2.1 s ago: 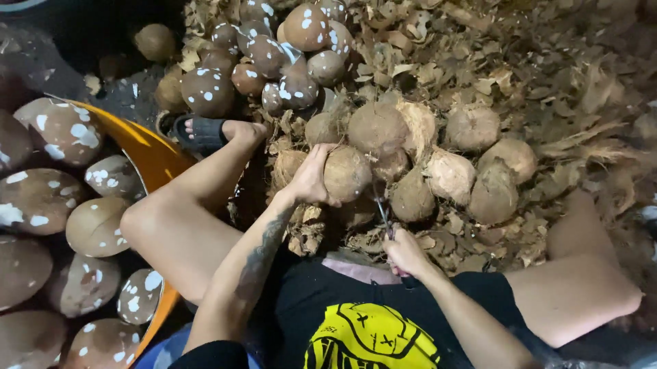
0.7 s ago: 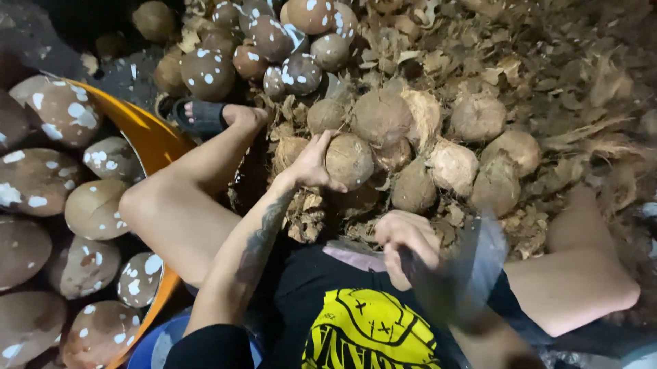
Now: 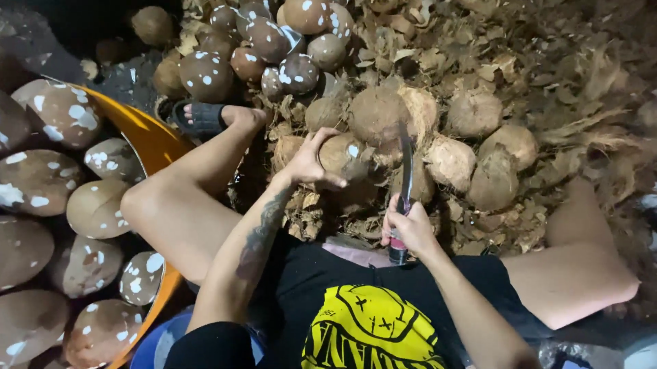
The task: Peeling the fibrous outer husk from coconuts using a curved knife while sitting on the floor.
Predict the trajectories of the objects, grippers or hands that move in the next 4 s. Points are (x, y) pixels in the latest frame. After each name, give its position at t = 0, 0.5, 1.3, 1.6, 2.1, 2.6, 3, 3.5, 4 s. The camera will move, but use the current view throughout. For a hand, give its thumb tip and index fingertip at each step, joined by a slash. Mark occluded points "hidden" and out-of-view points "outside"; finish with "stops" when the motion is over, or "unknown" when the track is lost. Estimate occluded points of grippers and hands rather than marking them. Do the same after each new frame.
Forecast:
round brown coconut: (343, 159) (345, 177) (333, 173) (336, 167) (335, 168) (335, 167) (333, 168) (335, 170) (343, 167)
curved knife: (406, 188) (394, 198) (403, 202) (402, 202) (499, 293) (431, 195) (383, 200) (514, 312) (421, 191)
left hand: (345, 186)/(338, 131) (343, 169)/(347, 153) (338, 169)/(335, 144) (345, 163)/(333, 138) (330, 165)/(326, 136) (333, 156)/(333, 137) (333, 160)/(333, 138) (324, 167)/(331, 142) (332, 164)/(342, 136)
right hand: (387, 219)/(389, 219) (389, 236)/(395, 236) (393, 235)/(396, 239) (390, 238)/(393, 242) (399, 249)/(404, 258) (390, 232)/(395, 240) (380, 226)/(385, 234) (418, 247)/(405, 259) (389, 231)/(395, 239)

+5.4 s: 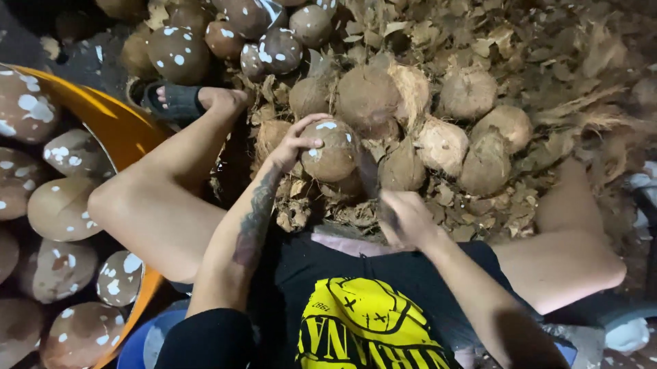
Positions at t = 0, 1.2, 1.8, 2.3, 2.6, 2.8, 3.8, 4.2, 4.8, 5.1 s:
curved knife: (374, 187) (358, 187) (362, 181) (432, 274) (380, 191) (418, 171) (370, 187) (431, 172) (360, 182) (347, 191)
left hand: (323, 146)/(331, 115) (328, 132)/(330, 111) (326, 136)/(326, 117) (316, 123)/(318, 113) (321, 132)/(323, 115) (319, 122)/(327, 119) (315, 129)/(324, 116) (328, 138)/(329, 124) (325, 119)/(328, 122) (330, 120)/(334, 118)
right hand: (378, 216)/(389, 219) (352, 227)/(353, 218) (368, 213)/(368, 207) (363, 233)/(360, 234) (374, 219)/(374, 220) (380, 225)/(387, 233) (370, 224)/(370, 222) (391, 228)/(396, 233) (369, 217)/(369, 216) (334, 233)/(340, 228)

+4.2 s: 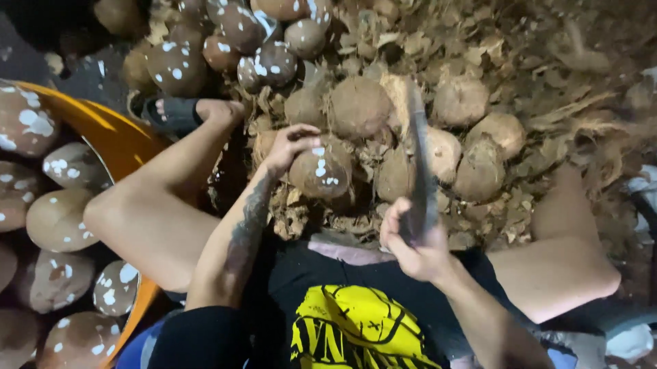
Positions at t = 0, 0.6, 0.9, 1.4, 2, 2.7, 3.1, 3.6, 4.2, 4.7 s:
curved knife: (422, 179) (356, 190) (342, 199) (525, 309) (419, 228) (404, 181) (364, 197) (354, 196) (417, 174) (375, 200)
left hand: (323, 147)/(324, 134) (320, 129)/(324, 131) (325, 130)/(330, 128) (312, 127)/(321, 136) (320, 137)/(325, 128) (322, 148)/(319, 131) (311, 164)/(322, 136) (313, 157)/(323, 133) stops
right hand: (384, 235)/(389, 240) (366, 225)/(366, 223) (330, 241)/(336, 236) (386, 294)/(396, 297) (367, 258)/(369, 262) (379, 234)/(385, 239) (369, 231)/(368, 232) (363, 232)/(365, 236) (377, 217)/(381, 219) (368, 233)/(370, 235)

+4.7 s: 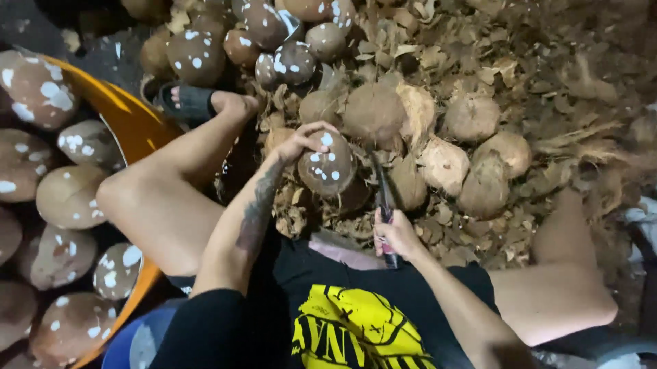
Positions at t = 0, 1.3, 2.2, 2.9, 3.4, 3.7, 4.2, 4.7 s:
curved knife: (384, 200) (389, 190) (411, 186) (426, 182) (383, 201) (470, 244) (399, 203) (381, 194)
left hand: (329, 154)/(340, 134) (325, 149)/(324, 126) (329, 161)/(331, 130) (333, 154)/(330, 127) (332, 156)/(337, 127) stops
right hand: (375, 232)/(377, 235) (386, 225)/(385, 218) (390, 237)/(395, 240) (397, 229)/(399, 231) (378, 231)/(379, 240) (393, 243)/(397, 253) (392, 239)/(400, 240) (376, 230)/(376, 229)

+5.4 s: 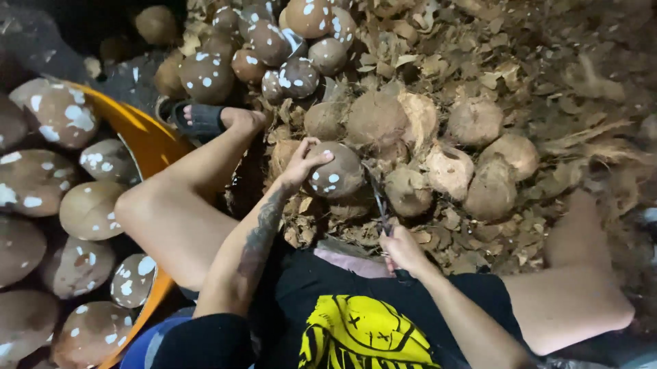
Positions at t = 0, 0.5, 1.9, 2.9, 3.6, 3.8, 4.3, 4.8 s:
curved knife: (381, 205) (550, 286) (373, 199) (382, 209) (379, 202) (367, 204) (433, 178) (361, 198)
left hand: (337, 154)/(325, 143) (321, 154)/(322, 148) (334, 147)/(331, 139) (335, 155)/(335, 143) (346, 157)/(337, 134) (345, 155)/(334, 136) (341, 164)/(336, 140) (333, 143)/(327, 143)
right hand: (381, 243)/(383, 257) (419, 256)/(423, 274) (373, 239)/(378, 220) (379, 239)/(381, 243) (381, 237)/(383, 242) (373, 241)/(372, 241) (395, 217)/(401, 212) (393, 235)/(391, 220)

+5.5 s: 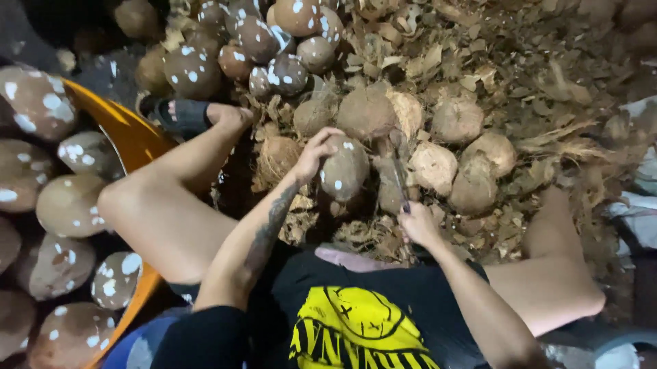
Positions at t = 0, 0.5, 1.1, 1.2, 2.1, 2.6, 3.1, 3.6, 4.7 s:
round brown coconut: (344, 167) (343, 168) (332, 167) (334, 169) (325, 169) (339, 156) (340, 164) (335, 162) (329, 157)
curved knife: (400, 184) (381, 193) (369, 200) (369, 199) (359, 203) (395, 206) (404, 195) (378, 205) (364, 195)
left hand: (338, 151)/(346, 133) (348, 165)/(353, 136) (339, 158)/(329, 134) (340, 160)/(331, 133) (330, 156)/(324, 138) (344, 176)/(341, 124) (341, 196)/(348, 146) (338, 193)/(332, 137) (335, 183)/(320, 135)
right hand: (399, 217)/(400, 222) (392, 235)/(392, 235) (374, 238)/(376, 233) (377, 233)/(379, 235) (348, 234)/(353, 228) (377, 252)/(386, 249) (386, 245)/(391, 248) (377, 238)/(385, 245) (365, 229)/(371, 233)

